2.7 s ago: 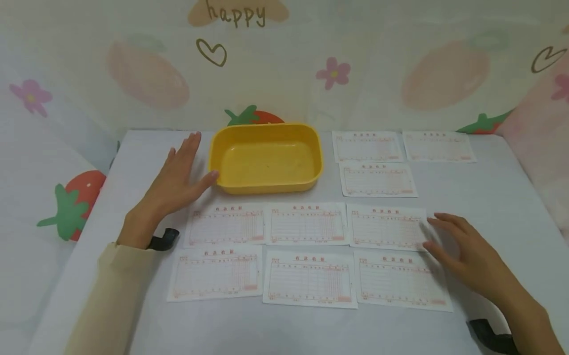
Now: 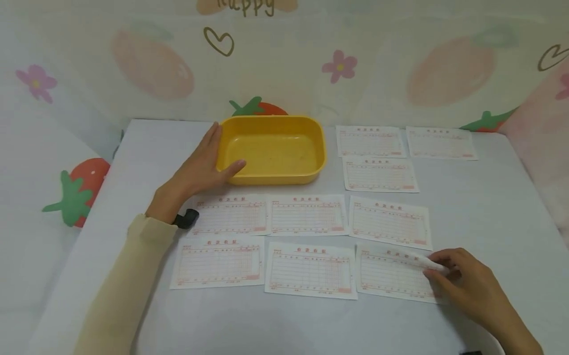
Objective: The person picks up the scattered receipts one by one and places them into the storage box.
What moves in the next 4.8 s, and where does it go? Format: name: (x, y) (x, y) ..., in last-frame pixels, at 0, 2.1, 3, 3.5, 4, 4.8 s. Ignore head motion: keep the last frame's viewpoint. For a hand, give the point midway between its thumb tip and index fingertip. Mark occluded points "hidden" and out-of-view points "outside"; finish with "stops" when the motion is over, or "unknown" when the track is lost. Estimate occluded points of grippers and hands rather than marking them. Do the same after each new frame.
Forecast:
white receipt with red print: (402, 273) hidden (331, 166) (305, 150) (285, 152) (269, 164)

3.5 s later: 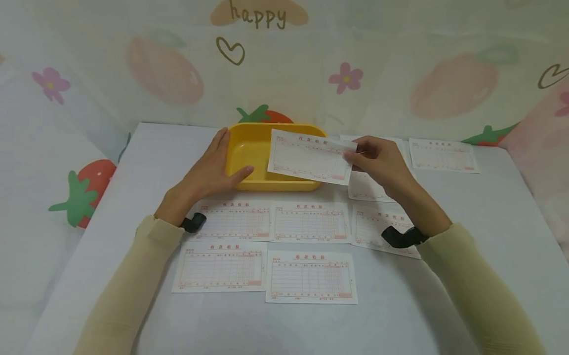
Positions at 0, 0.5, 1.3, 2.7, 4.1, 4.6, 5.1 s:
white receipt with red print: (310, 157) (289, 158) (269, 169) stops
right hand: (338, 156) (314, 151) (301, 152) (387, 218) (398, 227) (400, 228) (407, 226)

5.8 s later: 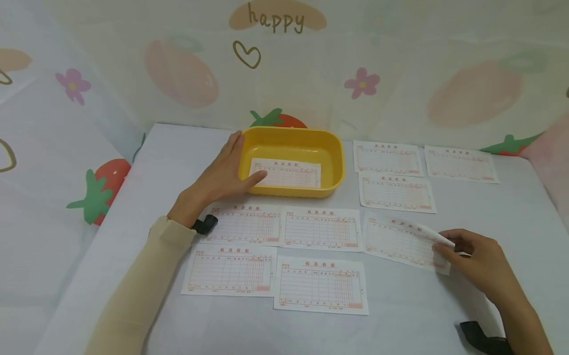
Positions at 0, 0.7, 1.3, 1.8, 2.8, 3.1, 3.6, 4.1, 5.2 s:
white receipt with red print: (407, 242) (411, 238) (414, 225) (418, 202) (334, 171) (326, 162) (299, 166) (295, 171) (287, 174)
right hand: (421, 237) (427, 236) (435, 224) (441, 205) (358, 167) (348, 158) (323, 159) (324, 155) (349, 188)

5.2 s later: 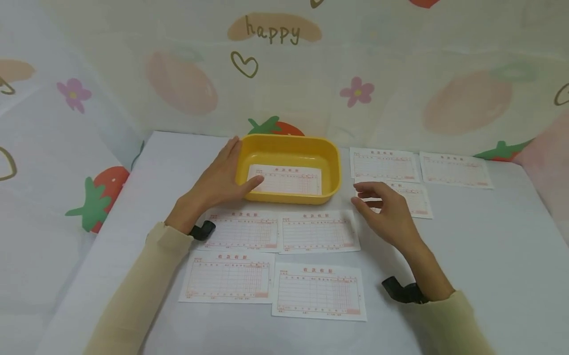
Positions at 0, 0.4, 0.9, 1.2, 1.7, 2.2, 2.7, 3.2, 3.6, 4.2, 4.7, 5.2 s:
white receipt with red print: (319, 232) (319, 232) (319, 232) (319, 232) (319, 232) (319, 230) (325, 226) (330, 223) (330, 224) (337, 221) (339, 213) (341, 196)
right hand: (345, 193) (334, 210) (331, 222) (331, 225) (331, 225) (334, 221) (340, 220) (347, 219) (349, 217) (358, 209) (365, 206) (370, 197)

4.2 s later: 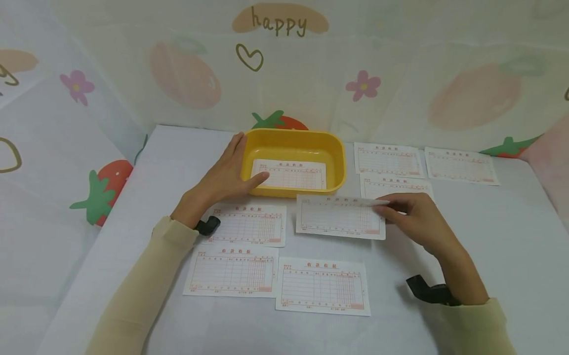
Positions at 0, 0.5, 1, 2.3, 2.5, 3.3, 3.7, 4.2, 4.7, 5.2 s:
white receipt with red print: (341, 217) (344, 209) (346, 191) (293, 162) (284, 161) (282, 165) (284, 170) stops
right hand: (363, 205) (370, 202) (375, 193) (317, 154) (306, 152) (296, 148) (301, 150) (311, 164) (325, 201) (338, 230)

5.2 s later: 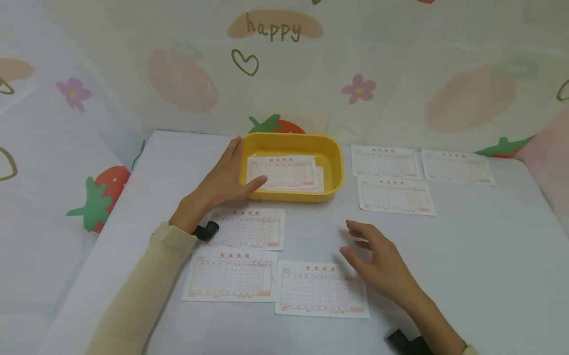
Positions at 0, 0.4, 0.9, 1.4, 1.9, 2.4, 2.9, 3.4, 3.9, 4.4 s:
white receipt with red print: (322, 289) (322, 289) (322, 289) (322, 289) (321, 290) (324, 286) (328, 274) (334, 267) (338, 257) (334, 226)
right hand: (336, 233) (334, 248) (335, 269) (336, 273) (340, 273) (348, 273) (354, 269) (360, 257) (365, 242) (362, 214)

